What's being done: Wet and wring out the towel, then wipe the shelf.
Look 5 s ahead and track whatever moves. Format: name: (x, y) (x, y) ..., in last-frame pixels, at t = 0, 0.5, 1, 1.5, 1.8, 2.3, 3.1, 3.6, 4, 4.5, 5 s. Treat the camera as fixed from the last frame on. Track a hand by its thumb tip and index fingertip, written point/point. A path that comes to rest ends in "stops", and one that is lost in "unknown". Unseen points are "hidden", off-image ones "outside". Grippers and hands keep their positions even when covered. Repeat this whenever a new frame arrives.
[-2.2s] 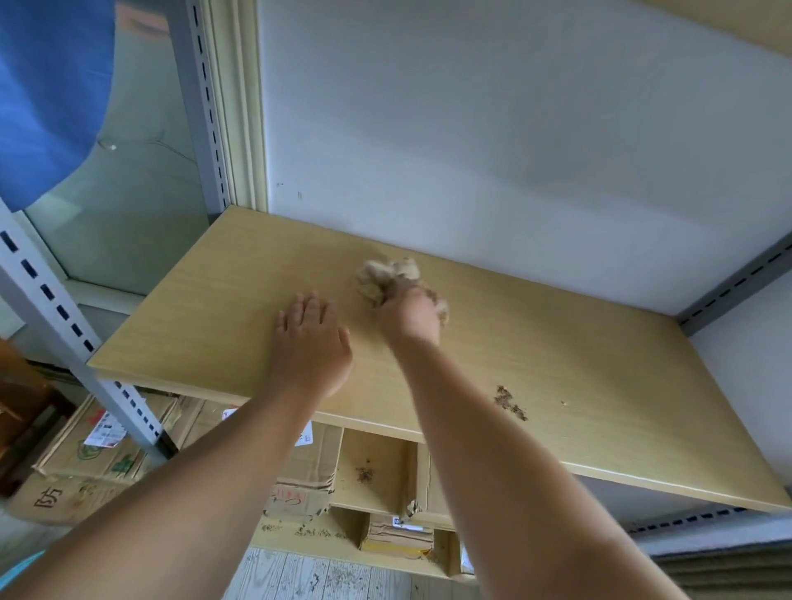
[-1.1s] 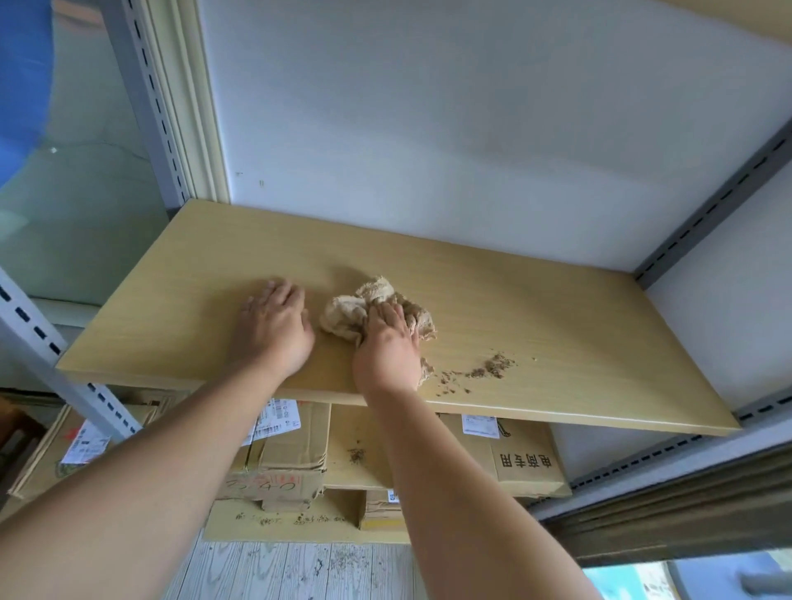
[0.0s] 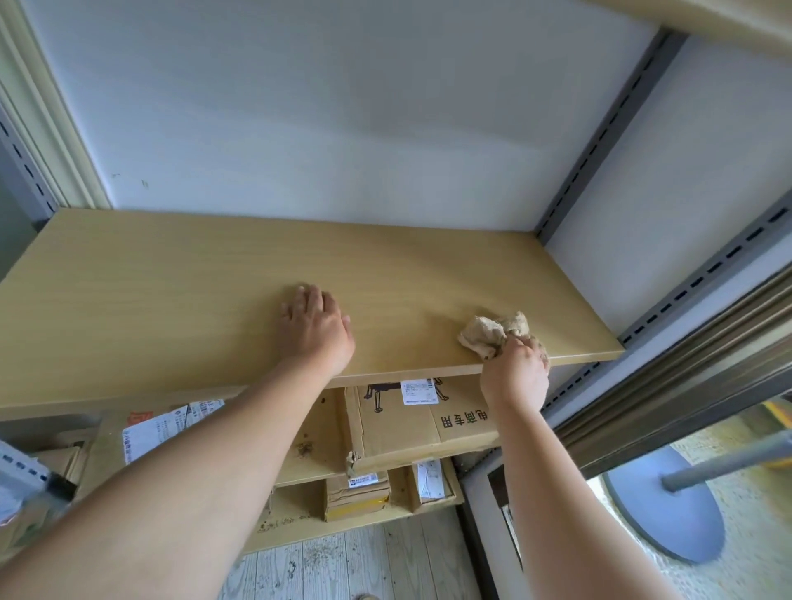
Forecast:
beige towel: (497, 334) (408, 311) (483, 295) (552, 321) (407, 302) (442, 319) (440, 298) (546, 279) (562, 278) (492, 312) (565, 306)
left hand: (342, 313)/(323, 287) (334, 314)/(323, 298) (387, 298)/(363, 280) (378, 295)/(361, 279) (320, 298)/(311, 295) (340, 300)/(324, 285) (377, 283)/(364, 274) (408, 286)/(386, 276) (400, 279)/(384, 265) (404, 289)/(385, 276) (414, 295)/(398, 278)
right hand: (507, 358)/(504, 341) (386, 324)/(385, 286) (471, 305)/(473, 273) (551, 337)/(543, 312) (406, 314)/(400, 292) (433, 331)/(430, 302) (427, 310)/(417, 281) (546, 288)/(538, 266) (574, 286)/(567, 266) (499, 325)/(493, 303) (571, 315)/(571, 299)

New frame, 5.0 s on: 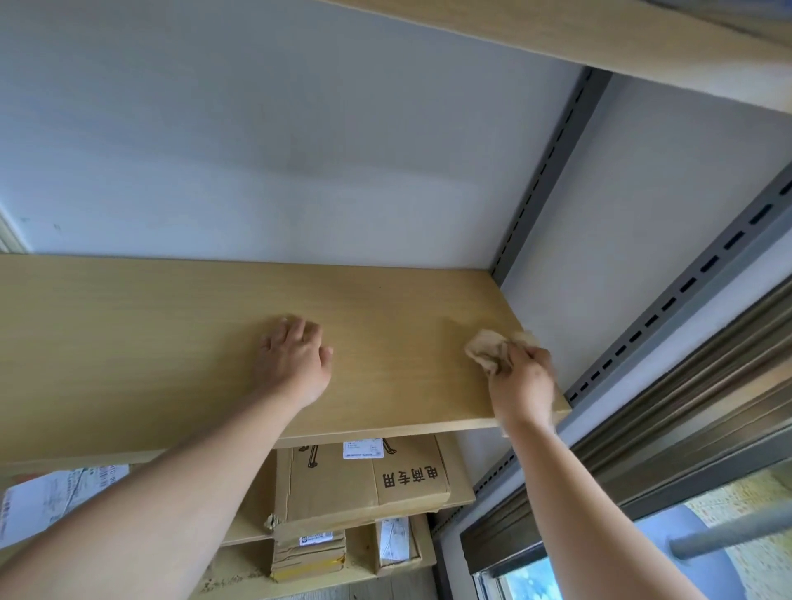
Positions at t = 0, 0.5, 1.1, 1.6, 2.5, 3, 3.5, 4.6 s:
beige towel: (499, 353) (380, 308) (462, 292) (286, 280) (458, 278) (414, 372) (318, 304) (149, 436)
left hand: (327, 342)/(316, 321) (319, 344)/(305, 341) (314, 339)/(303, 351) (314, 327)/(309, 321) (299, 333)/(283, 324) (275, 332)/(270, 319) (149, 345)/(148, 338) (99, 361)/(110, 353)
right hand: (504, 364)/(507, 344) (380, 315)/(370, 292) (461, 296)/(464, 281) (286, 286)/(279, 272) (466, 283)/(462, 263) (421, 392)/(408, 364) (324, 302)/(327, 283) (154, 432)/(153, 416)

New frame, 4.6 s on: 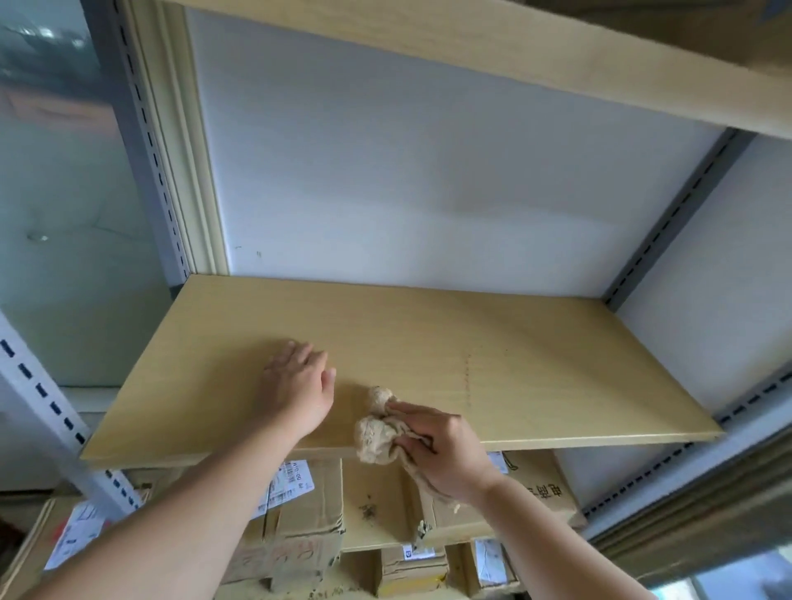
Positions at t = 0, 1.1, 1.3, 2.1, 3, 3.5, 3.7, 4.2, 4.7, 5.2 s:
beige towel: (390, 435) (503, 378) (569, 363) (435, 397) (463, 392) (538, 378) (501, 369) (489, 431) (496, 402) (350, 423)
left hand: (323, 369)/(318, 362) (409, 370)/(398, 370) (418, 358)/(404, 340) (371, 364)/(362, 346) (409, 371)/(403, 364) (423, 378)/(412, 372) (385, 381)/(378, 371) (368, 391)/(369, 361) (361, 401)/(357, 374) (266, 457)/(263, 444)
right hand: (398, 431)/(387, 418) (510, 374)/(506, 392) (574, 353)/(564, 360) (445, 415)/(425, 392) (475, 405)/(461, 381) (543, 385)/(534, 363) (505, 373)/(499, 351) (500, 436)/(484, 429) (507, 418)/(495, 394) (352, 447)/(346, 426)

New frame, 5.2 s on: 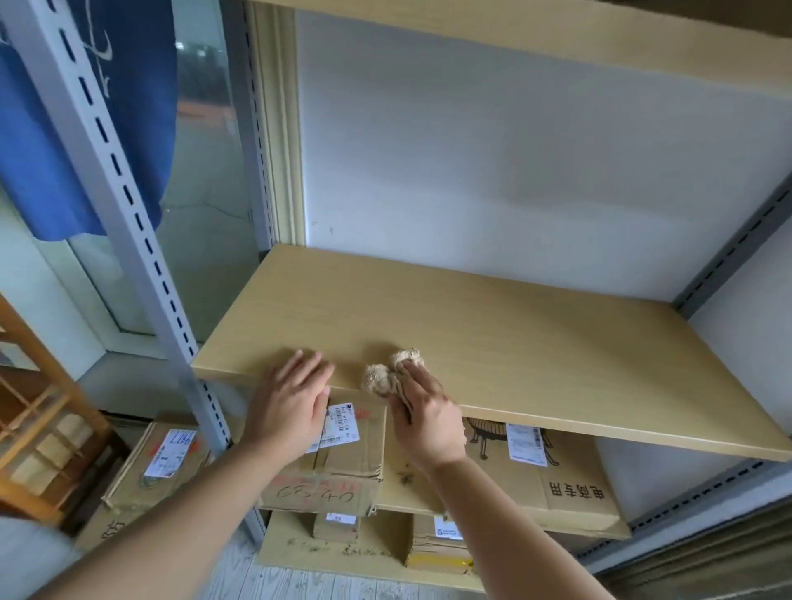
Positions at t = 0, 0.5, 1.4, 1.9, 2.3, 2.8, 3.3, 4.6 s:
beige towel: (394, 375) (282, 370) (357, 381) (476, 407) (535, 413) (616, 430) (705, 446) (341, 436)
left hand: (321, 391)/(320, 384) (176, 362)/(139, 357) (178, 345)/(176, 363) (367, 396)/(341, 380) (487, 383)/(473, 394) (543, 383)/(519, 385) (543, 383)/(519, 384) (235, 432)/(240, 430)
right hand: (393, 394)/(390, 379) (260, 402)/(251, 380) (340, 409)/(311, 396) (485, 426)/(459, 419) (561, 434)/(530, 428) (643, 447)/(623, 440) (743, 482)/(710, 450) (324, 477)/(320, 429)

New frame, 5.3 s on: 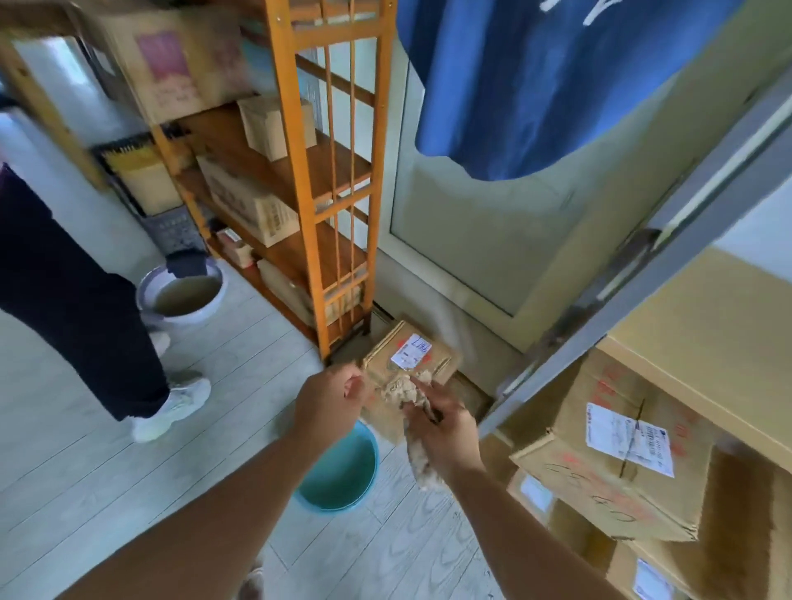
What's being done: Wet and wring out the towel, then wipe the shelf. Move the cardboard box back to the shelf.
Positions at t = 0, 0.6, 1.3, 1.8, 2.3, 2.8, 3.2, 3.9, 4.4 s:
beige towel: (415, 402) (350, 446) (333, 456) stops
cardboard box labeled 9817: (408, 361) (408, 361) (408, 361) (408, 361) (408, 361) (408, 361) (410, 358) (410, 316) (383, 297)
left hand: (360, 371)/(359, 370) (309, 399)/(312, 404) (316, 417)/(314, 418) (345, 350)/(344, 352) (376, 343)/(373, 344) (378, 353)/(366, 348) (389, 357)/(379, 354) (387, 309)/(373, 314) (347, 294)/(334, 288)
right hand: (402, 408)/(406, 379) (339, 417)/(341, 415) (340, 430)/(343, 429) (375, 368)/(377, 368) (416, 370)/(418, 373) (412, 382)/(434, 389) (415, 380)/(429, 387) (422, 339)/(444, 345) (396, 331)/(420, 335)

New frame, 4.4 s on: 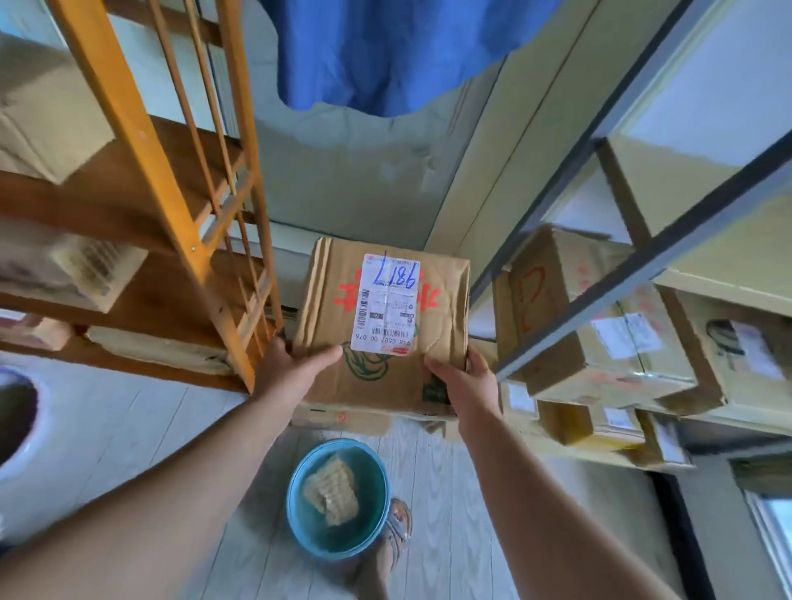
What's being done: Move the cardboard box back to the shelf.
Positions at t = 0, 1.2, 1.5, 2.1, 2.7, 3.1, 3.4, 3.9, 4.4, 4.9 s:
cardboard box labeled 9817: (384, 324) outside outside outside outside outside outside outside stops
left hand: (340, 345)/(304, 341) outside/(706, 421) outside/(789, 345) outside outside/(784, 188) (791, 155)/(712, 176) (784, 153)/(717, 176) outside/(787, 123) outside/(758, 185) (504, 313)/(453, 287)
right hand: (427, 359)/(446, 346) outside outside outside outside outside outside outside outside (618, 312)/(603, 299)

